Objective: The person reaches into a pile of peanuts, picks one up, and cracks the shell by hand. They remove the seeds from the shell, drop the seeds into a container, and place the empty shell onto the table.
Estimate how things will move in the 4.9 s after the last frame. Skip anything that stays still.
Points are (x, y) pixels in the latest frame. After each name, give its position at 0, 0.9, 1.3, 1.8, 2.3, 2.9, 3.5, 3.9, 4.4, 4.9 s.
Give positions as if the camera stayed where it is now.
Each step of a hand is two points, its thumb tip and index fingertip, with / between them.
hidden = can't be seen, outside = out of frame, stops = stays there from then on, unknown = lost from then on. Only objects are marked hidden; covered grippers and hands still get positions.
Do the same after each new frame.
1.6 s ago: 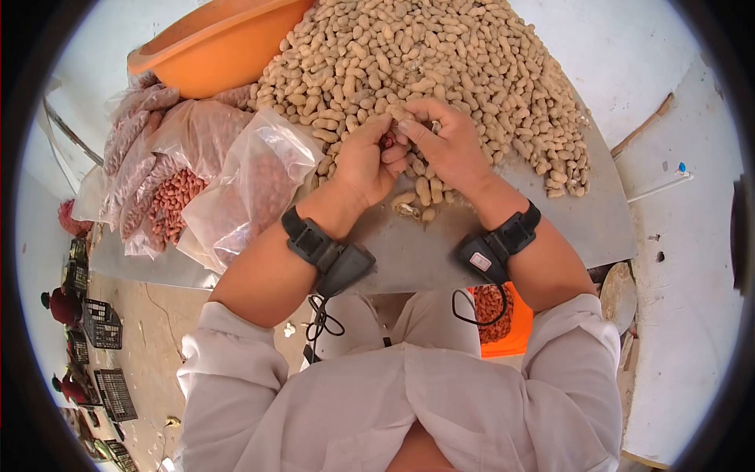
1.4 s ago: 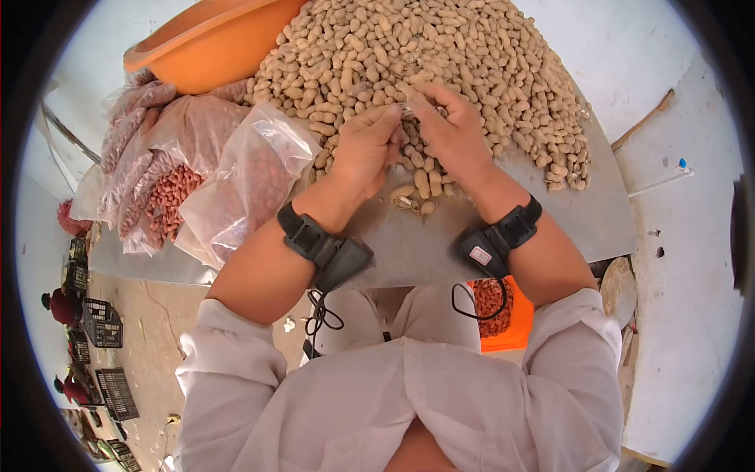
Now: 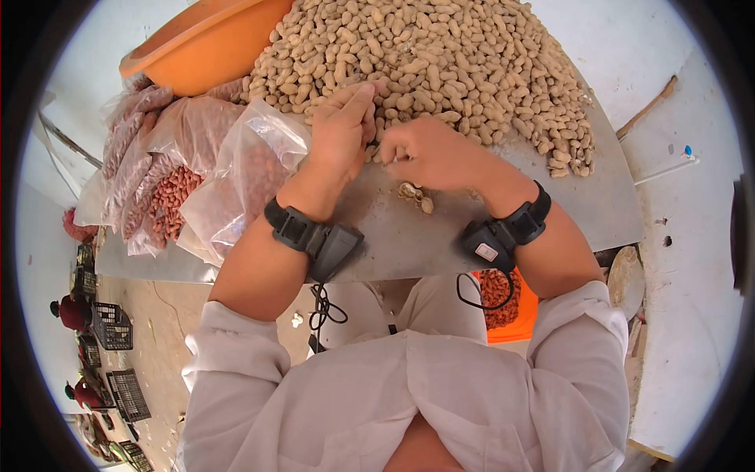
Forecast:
tan peanut pod: hidden (400, 99) (396, 91) (385, 93) (377, 104) (354, 188) (354, 188) (354, 188) (354, 188) hidden
tan peanut pod: hidden hidden hidden hidden hidden hidden (407, 170) (394, 94) stops
left hand: (369, 86)/(384, 87) (404, 110)/(402, 103) (402, 104)/(402, 103) (378, 92)/(391, 103) (385, 100)/(395, 110) (346, 81)/(359, 78) (345, 82)/(361, 80) (388, 95)/(397, 88) (387, 88)/(400, 87) (391, 97)/(402, 94)
right hand: (393, 167)/(394, 159) (411, 102)/(406, 103) (411, 92)/(403, 97) (406, 96)/(398, 87) (399, 107)/(389, 97) (375, 175)/(366, 164) (420, 168)/(407, 167) (406, 97)/(401, 93) (397, 105)/(391, 102) (399, 104)/(398, 112)

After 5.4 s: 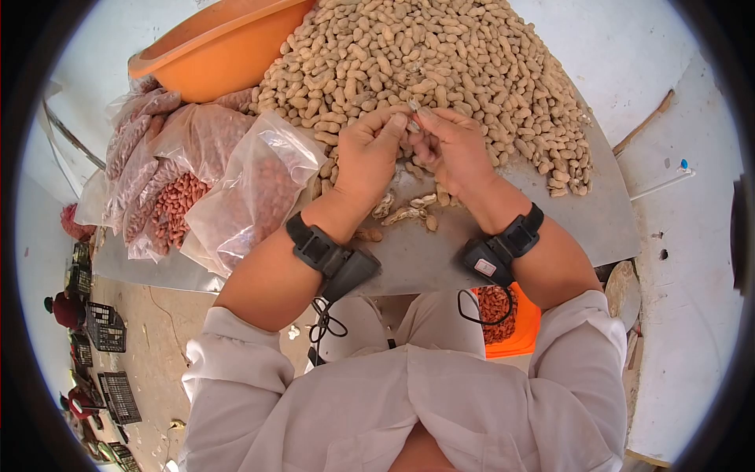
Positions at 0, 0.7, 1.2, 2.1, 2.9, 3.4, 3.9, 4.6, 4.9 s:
tan peanut pod: (409, 112) (392, 124) (380, 205) stops
tan peanut pod: hidden hidden hidden (421, 117) (407, 119) (407, 114) (405, 111) (403, 152) (405, 199)
handful of red peanut seeds: hidden (387, 142) (352, 128) hidden (380, 127) (378, 125) hidden hidden hidden
left hand: (401, 116)/(415, 111) (382, 116)/(393, 122) (349, 99)/(363, 99) (382, 110)/(390, 106) (407, 123)/(411, 120) (403, 116)/(407, 118) (383, 111)/(400, 104) (351, 97)/(363, 102) (349, 95)/(361, 106)
right hand: (423, 109)/(414, 122) (405, 130)/(401, 112) (402, 170)/(398, 158) (428, 124)/(422, 107) (412, 130)/(409, 128) (411, 124)/(408, 128) (418, 116)/(415, 116) (411, 145)/(405, 143) (446, 202)/(441, 183)

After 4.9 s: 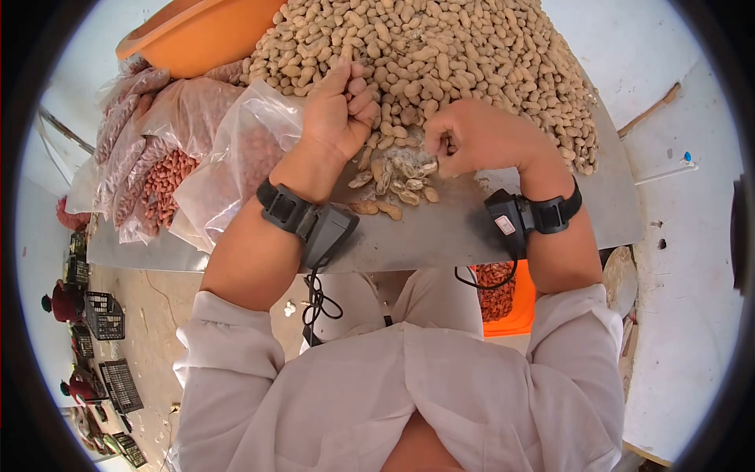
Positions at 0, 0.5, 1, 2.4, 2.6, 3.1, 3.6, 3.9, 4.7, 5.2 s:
tan peanut pod: hidden hidden (424, 75) (414, 75) (404, 75) (394, 91) (413, 81) (374, 172) hidden hidden
handful of red peanut seeds: hidden hidden hidden (374, 93) (378, 100) (385, 115) (367, 99) (352, 91) (379, 95) (381, 94)
left hand: (344, 59)/(357, 70) (368, 67)/(374, 79) (398, 83)/(406, 80) (398, 78)/(412, 74) (388, 78)/(407, 82) (389, 87)/(391, 95) (369, 72)/(382, 75) (352, 66)/(364, 63) (411, 89)/(416, 78) (416, 90)/(419, 79)
right hand: (448, 173)/(442, 152) (444, 155)/(437, 147) (433, 79)/(421, 76) (428, 70)/(416, 82) (418, 77)/(408, 80) (408, 99)/(401, 82) (424, 82)/(419, 67) (419, 171)/(421, 151) (427, 93)/(417, 76) (433, 80)/(427, 76)

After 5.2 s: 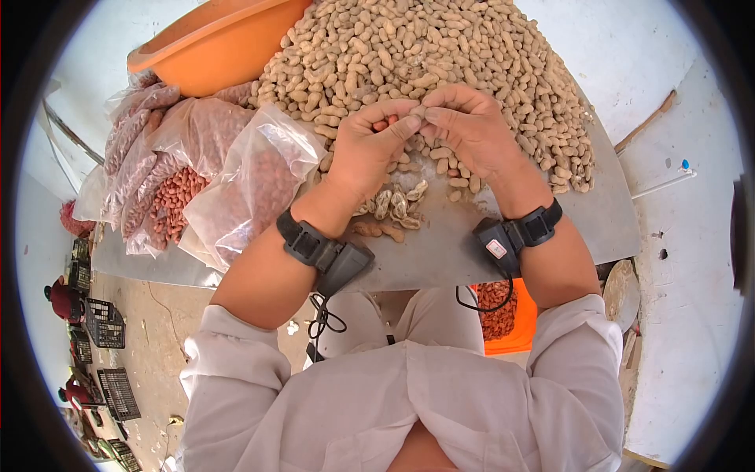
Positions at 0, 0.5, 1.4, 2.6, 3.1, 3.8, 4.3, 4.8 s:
left hand: (417, 120)/(420, 109) (412, 122)/(421, 123) (400, 107)/(420, 107) (404, 117)/(414, 123) (390, 102)/(405, 109) (399, 106)/(408, 126) (406, 113)/(415, 128) (415, 119)/(421, 123)
right hand: (433, 109)/(428, 106) (415, 128)/(401, 115) (422, 120)/(418, 102) (421, 129)/(419, 117) (425, 123)/(423, 120) (417, 125)/(419, 115) (425, 118)/(420, 111) (427, 124)/(430, 121)

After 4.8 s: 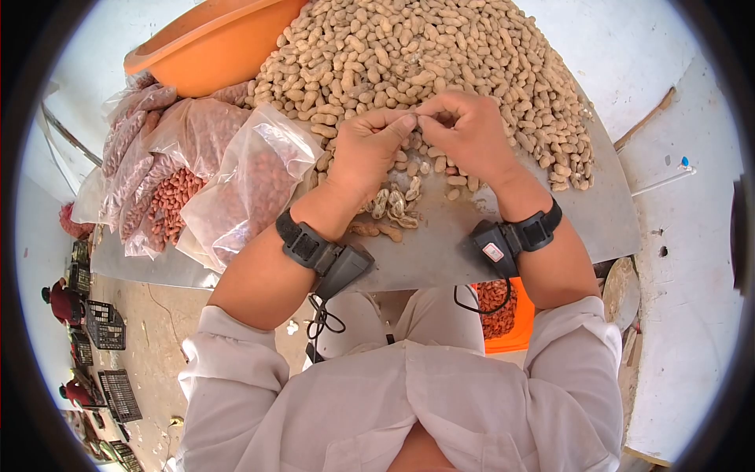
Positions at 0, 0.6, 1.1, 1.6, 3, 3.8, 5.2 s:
left hand: (412, 117)/(418, 121) (414, 122)/(421, 126) (405, 111)/(415, 115) (397, 109)/(411, 113) (401, 111)/(411, 104) (409, 116)/(414, 107) (408, 110)/(411, 111)
right hand: (424, 122)/(427, 119) (427, 128)/(435, 128) (436, 109)/(437, 114) (430, 112)/(419, 95) (434, 103)/(427, 91) (429, 113)/(419, 86) (420, 120)/(415, 89)

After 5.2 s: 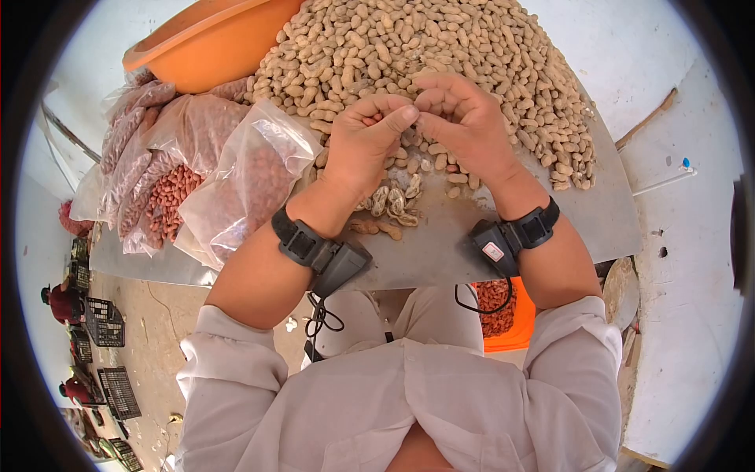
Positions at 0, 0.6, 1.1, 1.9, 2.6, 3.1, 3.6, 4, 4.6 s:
handful of red peanut seeds: (372, 119) (369, 120) (370, 120) (372, 121) hidden hidden hidden (397, 139) hidden
left hand: (408, 107)/(411, 108) (397, 104)/(406, 114) (398, 105)/(404, 118) (400, 107)/(409, 114) (404, 106)/(417, 116) (401, 108)/(412, 118) (393, 97)/(413, 115) (386, 94)/(416, 127) (417, 73)/(399, 96)
right hand: (421, 116)/(416, 85) (418, 118)/(415, 88) (415, 120)/(412, 88) (416, 122)/(411, 92) (415, 173)/(401, 86) (428, 184)/(411, 75) (413, 159)/(402, 87) (415, 127)/(408, 84) (436, 106)/(433, 79)

